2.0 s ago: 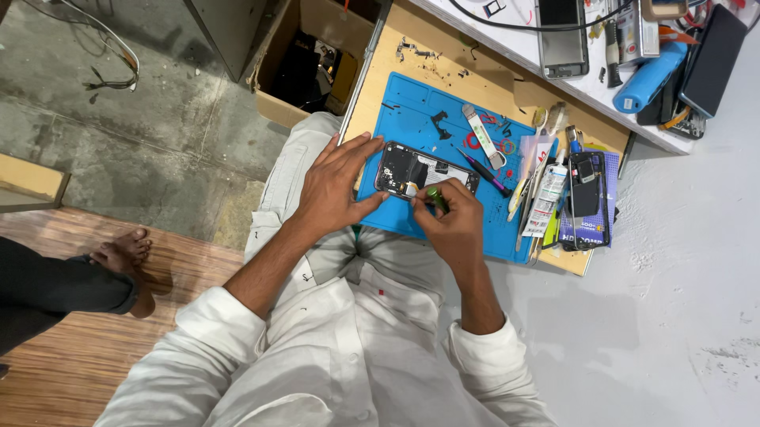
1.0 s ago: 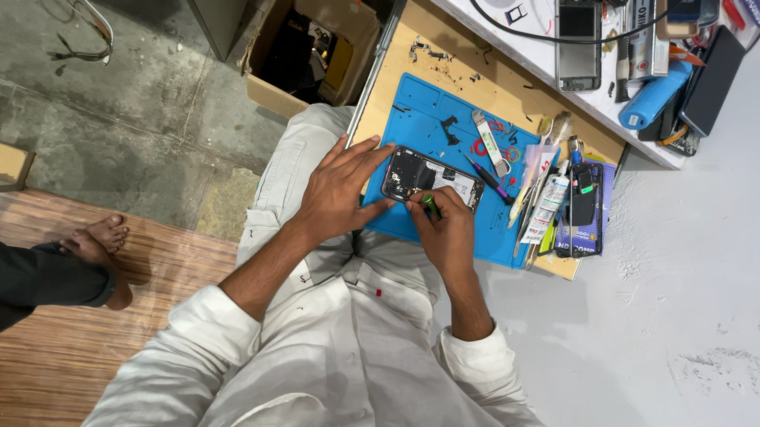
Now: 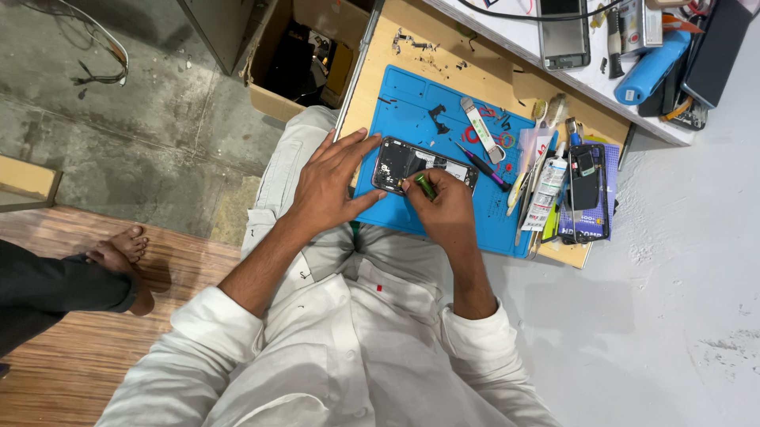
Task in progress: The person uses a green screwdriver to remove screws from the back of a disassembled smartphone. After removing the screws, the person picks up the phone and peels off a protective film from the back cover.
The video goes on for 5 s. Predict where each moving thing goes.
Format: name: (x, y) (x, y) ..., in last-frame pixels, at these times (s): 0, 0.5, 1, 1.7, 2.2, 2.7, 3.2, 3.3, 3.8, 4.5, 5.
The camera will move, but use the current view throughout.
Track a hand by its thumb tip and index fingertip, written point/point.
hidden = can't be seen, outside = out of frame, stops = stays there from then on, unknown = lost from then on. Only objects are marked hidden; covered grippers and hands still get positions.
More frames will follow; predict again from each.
green screwdriver: (424, 185) (423, 184) (428, 180) (441, 186) (435, 185) (433, 188) (437, 187) (432, 182) (433, 169) (401, 102) (441, 97)
right hand: (404, 185)/(410, 187) (402, 185)/(410, 186) (416, 180)/(425, 161) (430, 189)/(458, 183) (426, 191)/(446, 185) (416, 184)/(446, 179) (418, 185)/(449, 178) (419, 187)/(447, 180) (419, 169)/(454, 156) (399, 109)/(403, 103) (434, 101)/(439, 104)

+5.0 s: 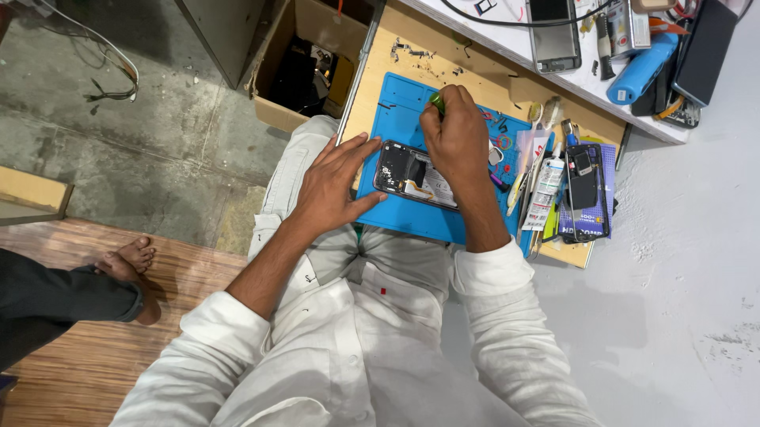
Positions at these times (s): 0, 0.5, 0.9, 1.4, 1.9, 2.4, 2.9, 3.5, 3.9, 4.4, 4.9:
green screwdriver: (438, 103) (427, 148) (396, 177) (387, 180) (393, 177) (394, 175) (396, 172) (394, 171) (396, 171) (419, 175) (411, 173)
right hand: (432, 107)/(437, 110) (413, 153)/(416, 153) (385, 182)/(391, 177) (378, 185)/(383, 179) (375, 180)/(385, 179) (373, 182)/(389, 182) (376, 180)/(392, 185) (374, 183)/(390, 186) (379, 181)/(390, 182) (406, 179)/(436, 169) (399, 177)/(426, 166)

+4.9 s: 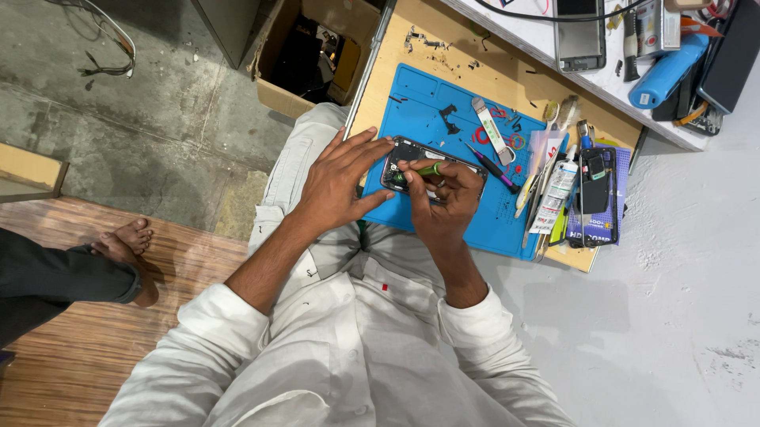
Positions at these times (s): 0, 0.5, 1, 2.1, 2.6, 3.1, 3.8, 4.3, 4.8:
green screwdriver: (425, 171) (417, 172) (411, 170) (458, 106) (405, 110) (394, 111) (485, 139) (453, 157) (463, 154)
right hand: (413, 174)/(442, 165) (405, 181)/(431, 170) (401, 179)/(424, 166) (451, 112)/(452, 103) (399, 114)/(400, 105) (397, 119)/(401, 109) (471, 137)/(476, 143) (432, 161)/(435, 162) (446, 154)/(447, 156)

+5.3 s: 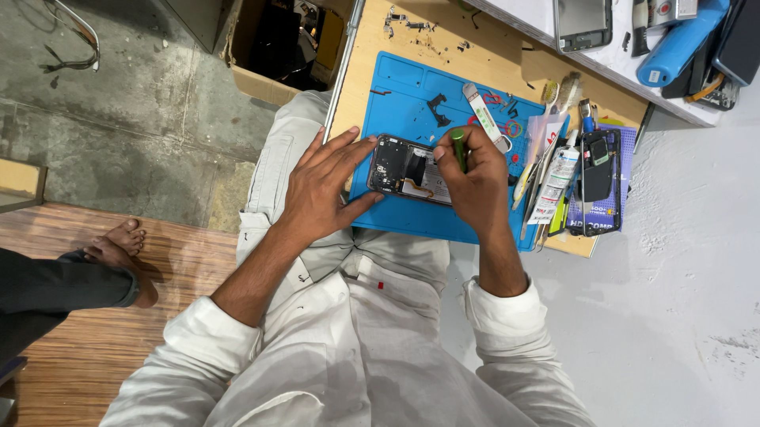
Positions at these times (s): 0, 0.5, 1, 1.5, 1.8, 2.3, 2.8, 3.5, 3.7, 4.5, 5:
green screwdriver: (460, 149) (405, 164) (400, 166) (405, 159) (436, 131) (586, 198) (504, 207) (493, 205) (479, 195) (410, 152) (407, 153)
right hand: (438, 150)/(442, 151) (391, 171)/(395, 160) (390, 174)/(392, 160) (390, 167)/(397, 158) (435, 147)/(447, 105) (597, 194)/(652, 206) (520, 209)/(558, 215) (509, 208)/(548, 212) (489, 199)/(532, 203) (412, 159)/(445, 157) (405, 162)/(433, 158)

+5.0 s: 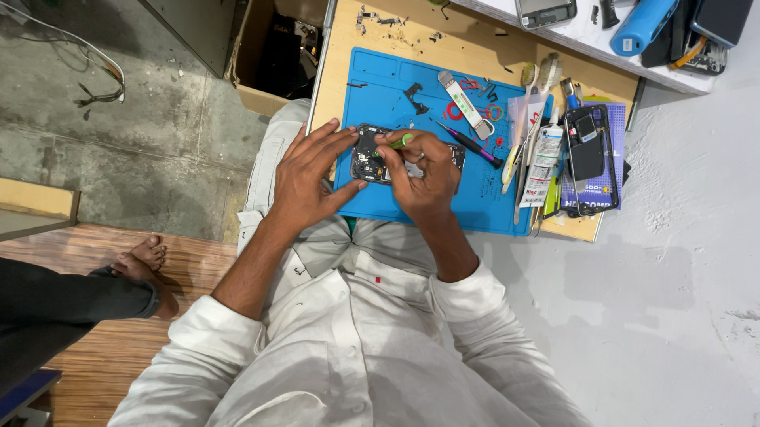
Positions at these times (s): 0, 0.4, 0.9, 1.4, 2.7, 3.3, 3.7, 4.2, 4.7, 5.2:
green screwdriver: (397, 144) (389, 145) (394, 141) (389, 140) (463, 114) stops
disassembled red-edged smartphone: (407, 159) (407, 159) (407, 159) (407, 159) (404, 160) (435, 182) (443, 209) (454, 233) (457, 243) (454, 242)
left hand: (363, 185)/(354, 138) (363, 185)/(354, 138) (363, 184)/(354, 137) (362, 184)/(353, 136) (359, 189)/(347, 133) (393, 207)/(380, 113) (432, 191)/(424, 166) (439, 219)/(427, 189) (454, 227)/(450, 187) (450, 223)/(455, 166)
right hand: (384, 149)/(408, 141) (373, 157)/(399, 143) (376, 149)/(404, 138) (375, 153)/(400, 139) (408, 207)/(424, 136) (453, 207)/(449, 171) (521, 261)/(475, 214) (496, 253)/(517, 227) (499, 251)/(507, 226) (497, 246)/(502, 224)

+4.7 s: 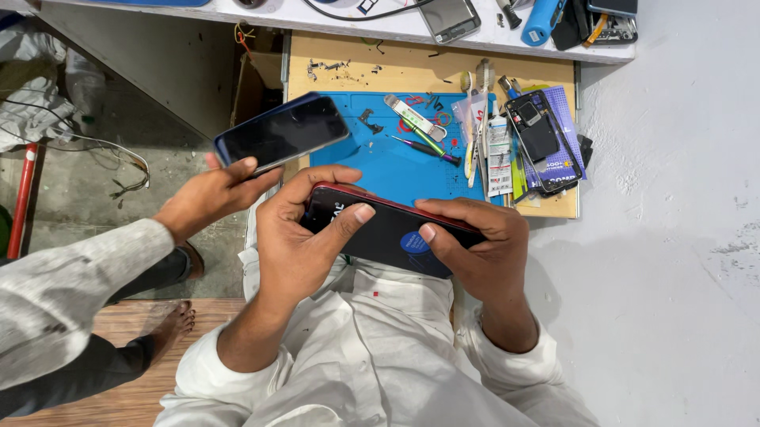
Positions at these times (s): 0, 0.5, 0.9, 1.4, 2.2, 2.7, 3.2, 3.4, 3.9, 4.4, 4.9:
disassembled red-edged smartphone: (394, 232) (393, 232) (392, 236) (381, 219) (353, 221) (353, 222) (358, 233) (364, 243) (362, 244) (356, 229) (359, 229)
left hand: (366, 209)/(356, 177) (360, 206)/(355, 159) (366, 221)/(363, 183) (355, 204)/(329, 136) (365, 216)/(359, 187) (371, 221)/(365, 198) (360, 241)/(364, 216) (356, 254)/(360, 225) (353, 254)/(359, 226) (365, 221)/(360, 193) (366, 219)/(361, 194)
right hand: (426, 229)/(425, 205) (428, 226)/(425, 205) (433, 232)/(427, 215) (408, 229)/(423, 189) (403, 233)/(423, 174) (404, 227)/(443, 180) (402, 248)/(450, 204) (401, 256)/(456, 222) (402, 260)/(455, 222) (413, 226)/(452, 174) (412, 226)/(455, 177)

